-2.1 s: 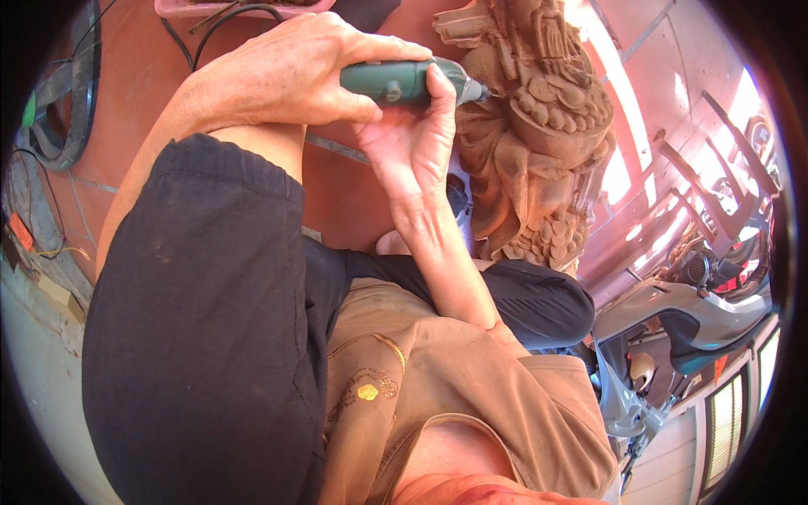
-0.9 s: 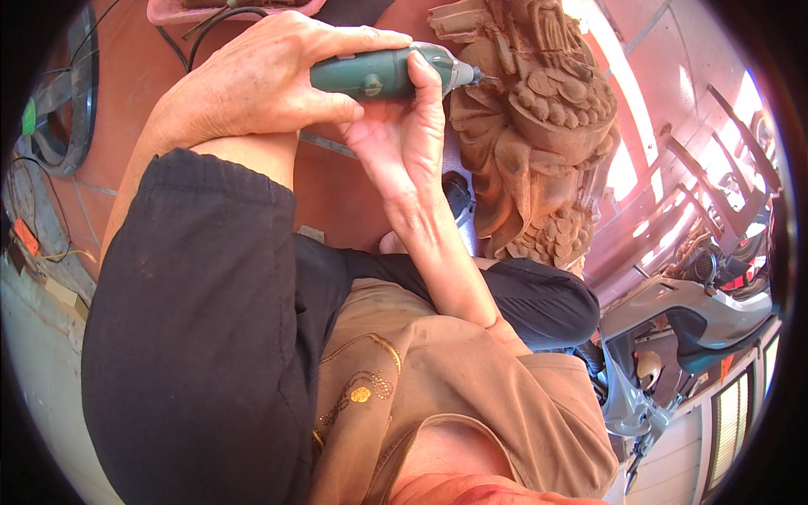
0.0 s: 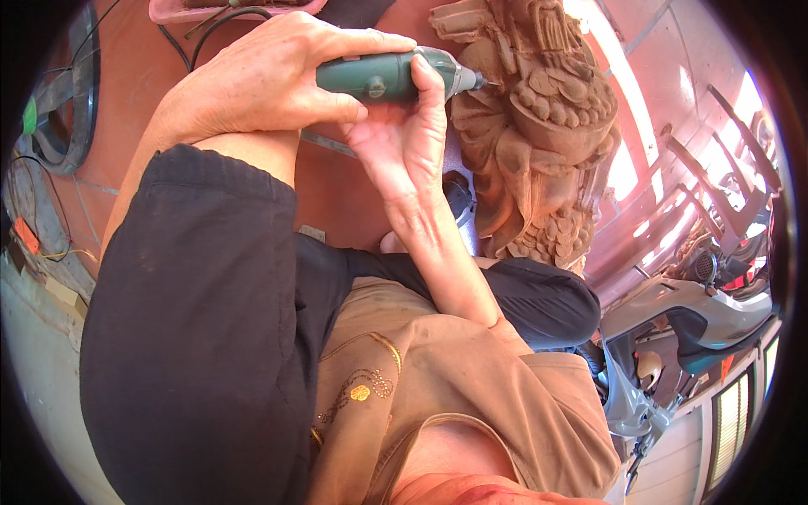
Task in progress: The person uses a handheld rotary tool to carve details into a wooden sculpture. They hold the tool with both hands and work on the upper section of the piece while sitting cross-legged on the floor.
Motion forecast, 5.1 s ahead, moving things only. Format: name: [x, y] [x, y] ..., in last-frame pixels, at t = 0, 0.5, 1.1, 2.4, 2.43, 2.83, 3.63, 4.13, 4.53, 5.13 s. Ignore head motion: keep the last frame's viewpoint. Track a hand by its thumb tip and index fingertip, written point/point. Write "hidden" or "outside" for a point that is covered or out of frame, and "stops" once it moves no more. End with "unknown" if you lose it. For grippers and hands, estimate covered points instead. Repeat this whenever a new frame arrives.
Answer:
green rotary tool: [385, 76] [385, 74] [381, 71] [369, 74] [367, 73] [370, 73] [375, 74] [376, 73] [361, 73] [324, 160]
left hand: [341, 110]/[412, 45] [341, 108]/[410, 40] [336, 104]/[407, 39] [323, 104]/[395, 41] [322, 105]/[394, 41] [324, 103]/[395, 41] [327, 106]/[402, 42] [328, 104]/[406, 40] [315, 107]/[386, 42] [190, 259]/[405, 31]
right hand: [424, 60]/[392, 44] [424, 58]/[390, 44] [419, 55]/[385, 39] [406, 56]/[378, 42] [405, 56]/[377, 41] [406, 57]/[376, 40] [410, 58]/[380, 38] [411, 59]/[382, 40] [398, 57]/[364, 38] [491, 191]/[299, 2]

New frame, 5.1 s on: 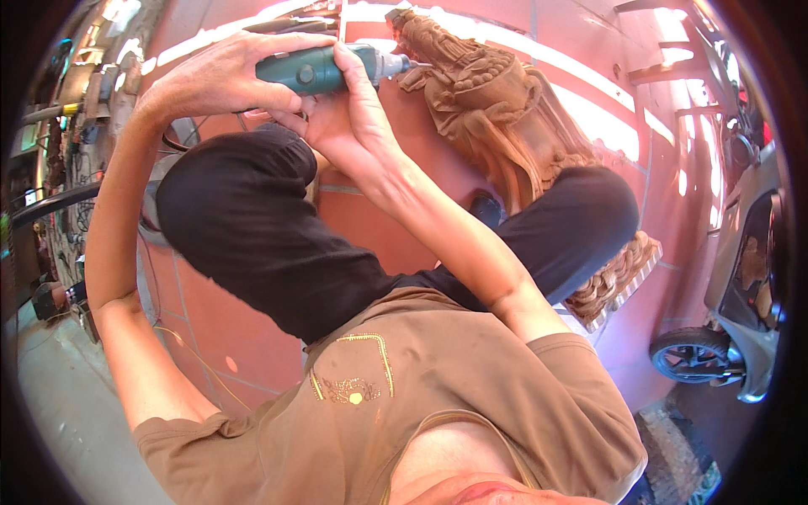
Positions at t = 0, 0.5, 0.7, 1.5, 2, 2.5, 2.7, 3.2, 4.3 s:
green rotary tool: [321, 69] [348, 120] [368, 126] [390, 130] stops
left hand: [282, 105]/[326, 41] [329, 160]/[350, 93] [358, 160]/[367, 102] [387, 159]/[389, 111] [384, 159]/[387, 111] [386, 159]/[388, 112] [384, 161]/[385, 113] [381, 163]/[381, 116] [388, 159]/[388, 112]
right hand: [343, 45]/[309, 47] [364, 97]/[330, 94] [381, 106]/[359, 105] [400, 112]/[384, 115] [398, 112]/[383, 115] [402, 111]/[382, 116] [399, 113]/[382, 117] [396, 116]/[378, 120] [402, 113]/[383, 117]

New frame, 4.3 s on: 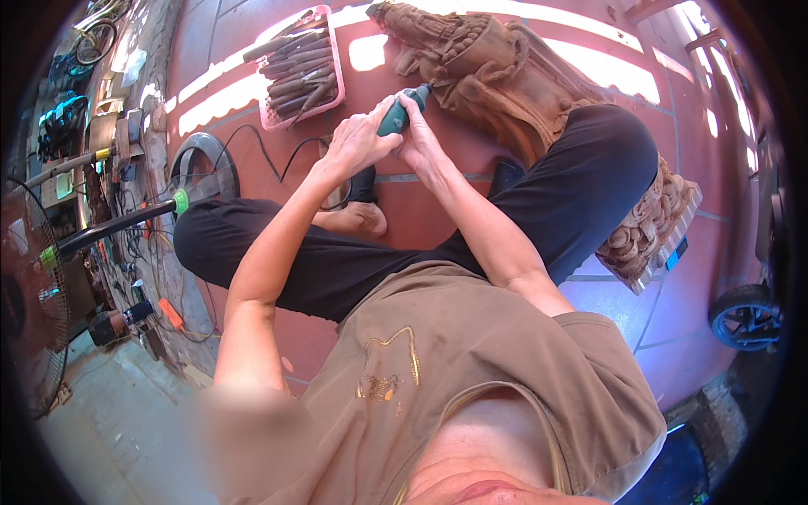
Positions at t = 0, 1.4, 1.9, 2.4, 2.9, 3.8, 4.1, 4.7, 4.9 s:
left hand: [397, 138]/[390, 96] [403, 131]/[404, 88] [403, 131]/[402, 88] [397, 134]/[395, 90] [394, 134]/[395, 90] [395, 132]/[396, 95] [393, 133]/[393, 91] [396, 122]/[392, 79] [396, 122]/[392, 78]
right hand: [403, 94]/[388, 102] [414, 88]/[403, 92] [414, 89]/[402, 93] [407, 92]/[395, 95] [407, 92]/[394, 97] [408, 91]/[395, 96] [405, 91]/[391, 96] [405, 82]/[393, 86] [405, 82]/[393, 86]

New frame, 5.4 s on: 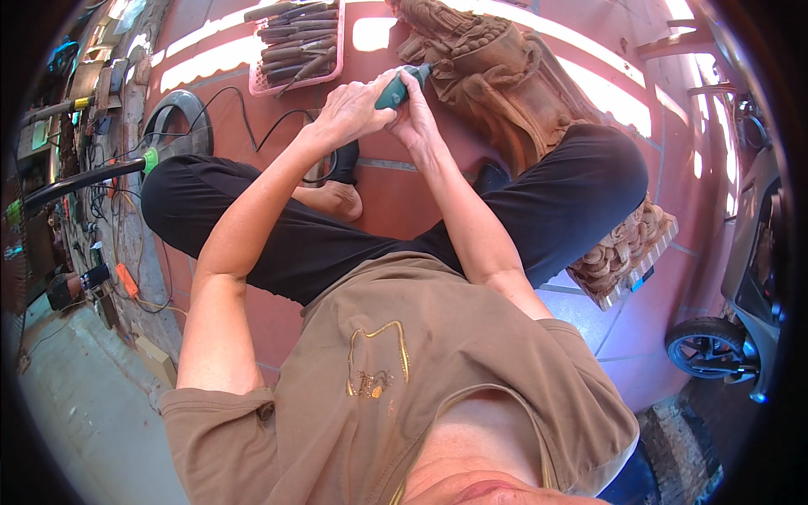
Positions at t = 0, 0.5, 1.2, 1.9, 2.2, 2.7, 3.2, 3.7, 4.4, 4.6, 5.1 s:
green rotary tool: [395, 91] [394, 93] [396, 95] [399, 98] [402, 96] [402, 97] [402, 99] [409, 97] [414, 103] stops
left hand: [389, 111]/[393, 67] [387, 114]/[391, 71] [388, 116]/[393, 72] [389, 119]/[399, 76] [391, 117]/[400, 76] [390, 118]/[399, 80] [391, 120]/[400, 80] [400, 118]/[408, 77] [403, 122]/[415, 81] [401, 120]/[410, 80] [405, 121]/[417, 80]
right hand: [405, 71]/[392, 74] [404, 73]/[390, 77] [405, 76]/[390, 79] [410, 78]/[394, 81] [411, 78]/[398, 80] [411, 78]/[399, 80] [411, 81]/[398, 83] [419, 79]/[404, 81] [428, 81]/[411, 85] stops

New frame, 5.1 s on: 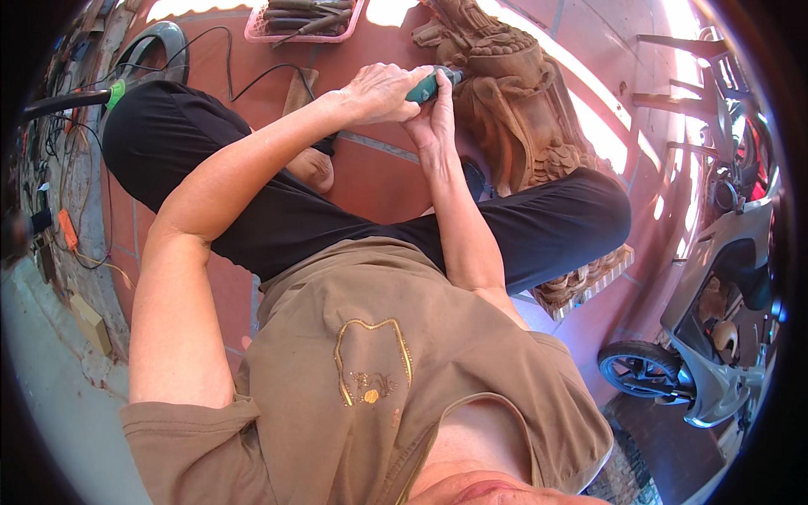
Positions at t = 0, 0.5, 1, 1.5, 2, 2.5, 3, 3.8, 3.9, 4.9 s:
green rotary tool: [423, 87] [419, 90] [413, 94] [408, 98] [403, 100] [399, 102] [405, 92] [421, 91] [419, 91] [402, 97]
left hand: [410, 104]/[432, 66] [405, 106]/[428, 69] [398, 112]/[422, 73] [392, 115]/[416, 77] [388, 117]/[411, 79] [380, 119]/[399, 88] [389, 109]/[414, 71] [404, 107]/[427, 72] [404, 107]/[427, 72] [385, 111]/[406, 82]
right hand: [443, 71]/[424, 70] [437, 73]/[422, 72] [428, 78]/[416, 76] [422, 81]/[410, 79] [422, 82]/[402, 80] [416, 85]/[397, 84] [422, 75]/[407, 73] [438, 77]/[422, 75] [437, 77]/[421, 75] [419, 82]/[397, 80]

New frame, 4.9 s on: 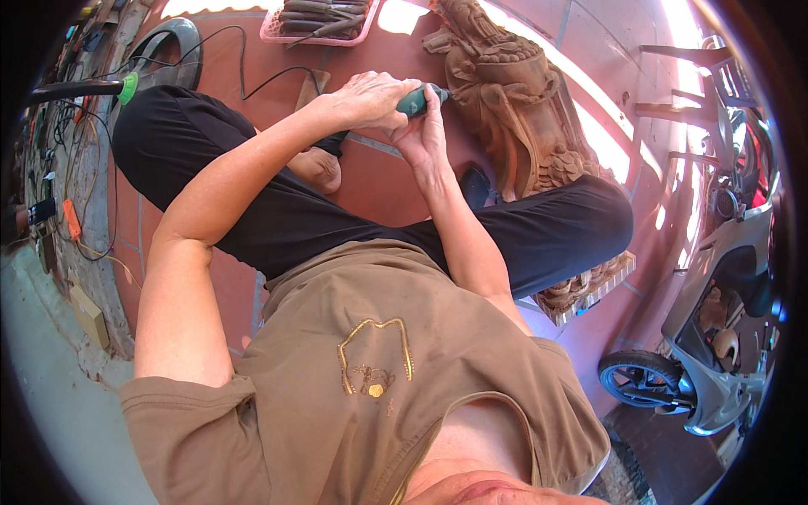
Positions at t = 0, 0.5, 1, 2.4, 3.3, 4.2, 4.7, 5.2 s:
left hand: [396, 114]/[416, 86] [396, 114]/[415, 89] [410, 108]/[434, 76] [397, 111]/[415, 89] [397, 107]/[419, 72] [396, 108]/[421, 72] [390, 110]/[416, 76] [389, 109]/[413, 77]
right hand: [429, 87]/[408, 85] [426, 87]/[404, 84] [445, 80]/[427, 77] [431, 86]/[407, 84] [431, 80]/[411, 76] [430, 79]/[410, 77] [425, 82]/[406, 80] [423, 82]/[404, 81]

